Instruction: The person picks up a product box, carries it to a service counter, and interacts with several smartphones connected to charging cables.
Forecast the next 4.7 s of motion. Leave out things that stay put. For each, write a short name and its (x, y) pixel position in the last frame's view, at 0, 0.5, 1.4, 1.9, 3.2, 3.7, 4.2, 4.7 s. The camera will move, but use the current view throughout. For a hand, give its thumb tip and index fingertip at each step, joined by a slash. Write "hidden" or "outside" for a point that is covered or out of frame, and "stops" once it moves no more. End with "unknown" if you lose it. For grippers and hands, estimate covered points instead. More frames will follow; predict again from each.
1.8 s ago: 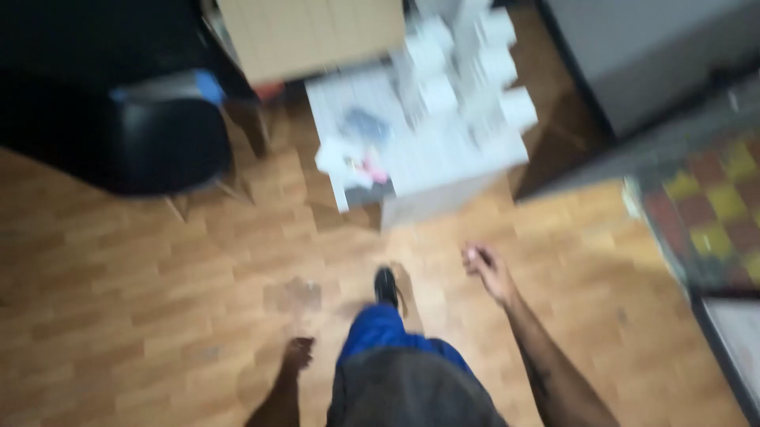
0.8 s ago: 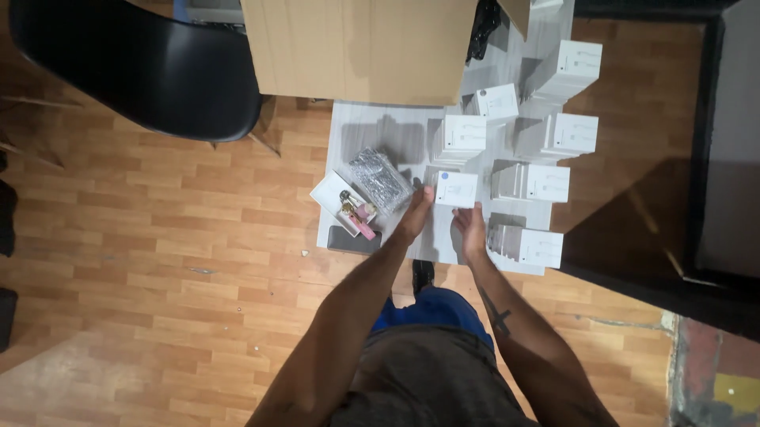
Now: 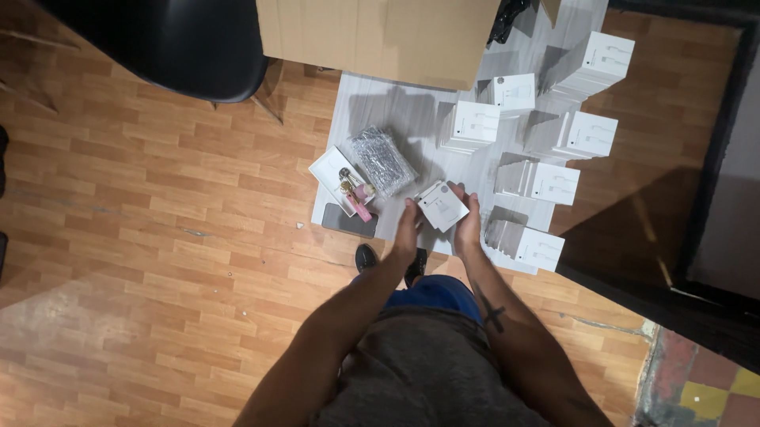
stack of white charger boxes: (442, 206) (432, 205) (191, 358) (44, 405) outside outside outside outside
left hand: (409, 192)/(421, 196) (408, 176)/(421, 182) (156, 370)/(189, 330) outside/(33, 395) outside outside outside outside
right hand: (472, 191)/(448, 183) (453, 189)/(441, 188) (172, 344)/(178, 326) (19, 392)/(47, 384) outside outside outside outside

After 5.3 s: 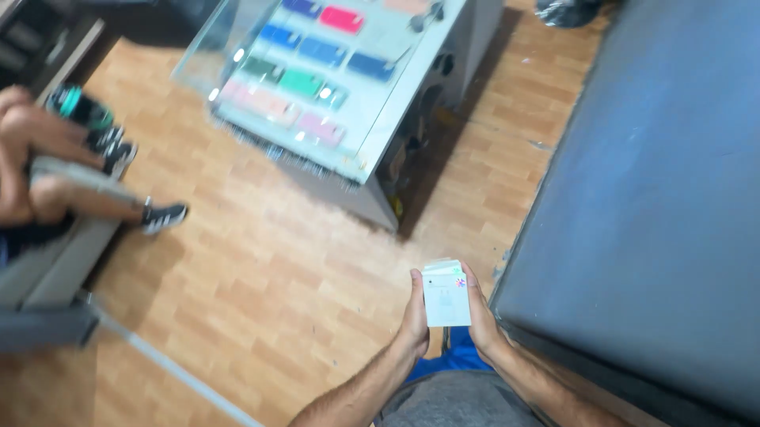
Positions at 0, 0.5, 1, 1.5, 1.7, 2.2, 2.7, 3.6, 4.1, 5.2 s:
stack of white charger boxes: (445, 295) (503, 119) outside outside outside outside outside outside outside outside
left hand: (412, 266)/(446, 272) (500, 49)/(516, 85) outside outside outside outside outside outside outside outside
right hand: (470, 279)/(459, 262) (540, 91)/(529, 86) outside outside outside outside outside outside outside outside

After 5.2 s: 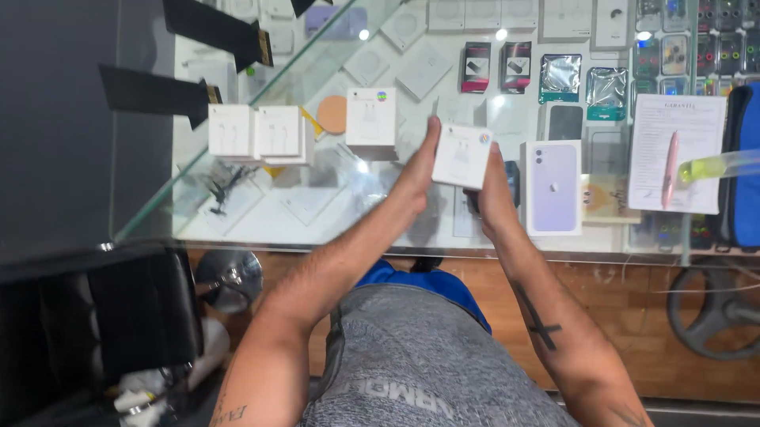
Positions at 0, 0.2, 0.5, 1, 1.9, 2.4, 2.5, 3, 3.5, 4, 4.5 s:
stack of white charger boxes: (462, 157) (463, 134) (461, 137) (456, 128) (456, 128) (456, 128) (456, 128) (456, 128) (456, 128) hidden hidden
purple iPhone box: (553, 187) (553, 187) (553, 187) (553, 187) (457, 257) (340, 301) (336, 301) (303, 209) (302, 199) stops
black leather swivel chair with chrome arms: (101, 326) (101, 326) (101, 326) (101, 326) (101, 326) (101, 326) (101, 326) (101, 326) (101, 326) (101, 326) (66, 356)
left hand: (444, 103)/(451, 132) (450, 75)/(454, 109) (443, 104)/(445, 106) (408, 128)/(419, 128) (454, 277)/(462, 265) (320, 305)/(323, 300) (306, 308)/(308, 299) (299, 242)/(298, 236) (288, 302)/(289, 302) (287, 391)/(291, 391) (129, 403)/(139, 406)
right hand: (489, 139)/(476, 136) (498, 108)/(491, 104) (502, 123)/(485, 98) (506, 135)/(520, 109) (448, 304)/(463, 258) (369, 311)/(368, 280) (360, 306)/(358, 278) (446, 290)/(450, 283) (388, 296)/(393, 286) (263, 318)/(272, 307) (135, 297)/(133, 285)

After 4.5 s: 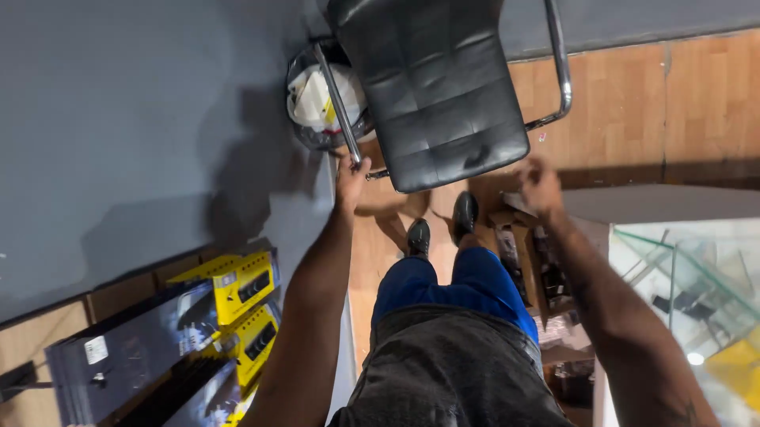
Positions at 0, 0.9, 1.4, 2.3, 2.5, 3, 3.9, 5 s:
black leather swivel chair with chrome arms: (433, 89) (434, 94) (378, 155) (341, 173) (345, 169) (368, 148) hidden hidden
left hand: (369, 156)/(359, 156) (386, 179)/(396, 199) (341, 242)/(348, 258) (315, 258)/(325, 270) (320, 258)/(315, 272) (460, 184)/(457, 182) outside outside
right hand: (518, 172)/(526, 157) (553, 78)/(566, 85) (490, 134)/(496, 140) (448, 152)/(458, 131) (454, 161)/(460, 134) (730, 89)/(735, 68) outside outside

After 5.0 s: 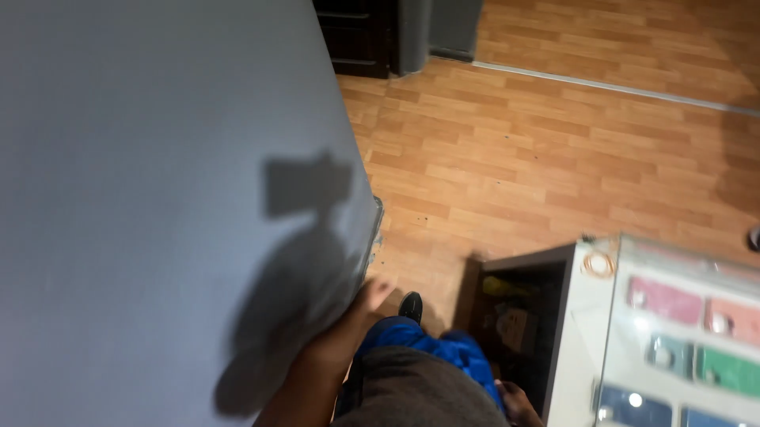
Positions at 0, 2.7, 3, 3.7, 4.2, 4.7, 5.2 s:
left hand: (394, 285)/(389, 290) outside outside outside outside outside outside
right hand: (496, 378)/(493, 383) (104, 50)/(112, 54) (3, 53)/(10, 54) outside outside outside outside

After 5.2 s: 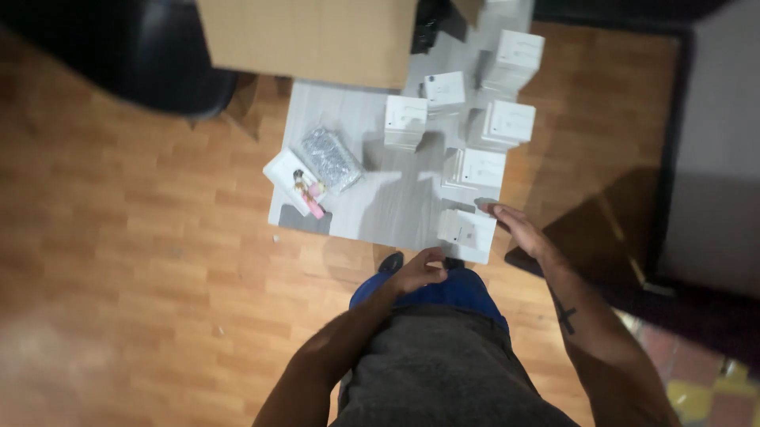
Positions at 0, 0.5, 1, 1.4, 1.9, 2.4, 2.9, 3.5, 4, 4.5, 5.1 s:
stack of white cable boxes: (469, 230) (473, 220) (466, 223) (464, 226) (404, 263) (241, 364) outside outside outside outside outside
left hand: (446, 270)/(437, 248) (467, 235)/(447, 212) (456, 232)/(434, 216) (454, 229)/(439, 215) (375, 286)/(371, 259) (183, 424)/(212, 374) outside outside outside outside outside
right hand: (496, 203)/(484, 203) (489, 191)/(457, 197) (493, 204)/(455, 189) (482, 206)/(452, 197) (402, 246)/(377, 237) (202, 368)/(210, 354) outside outside outside outside outside

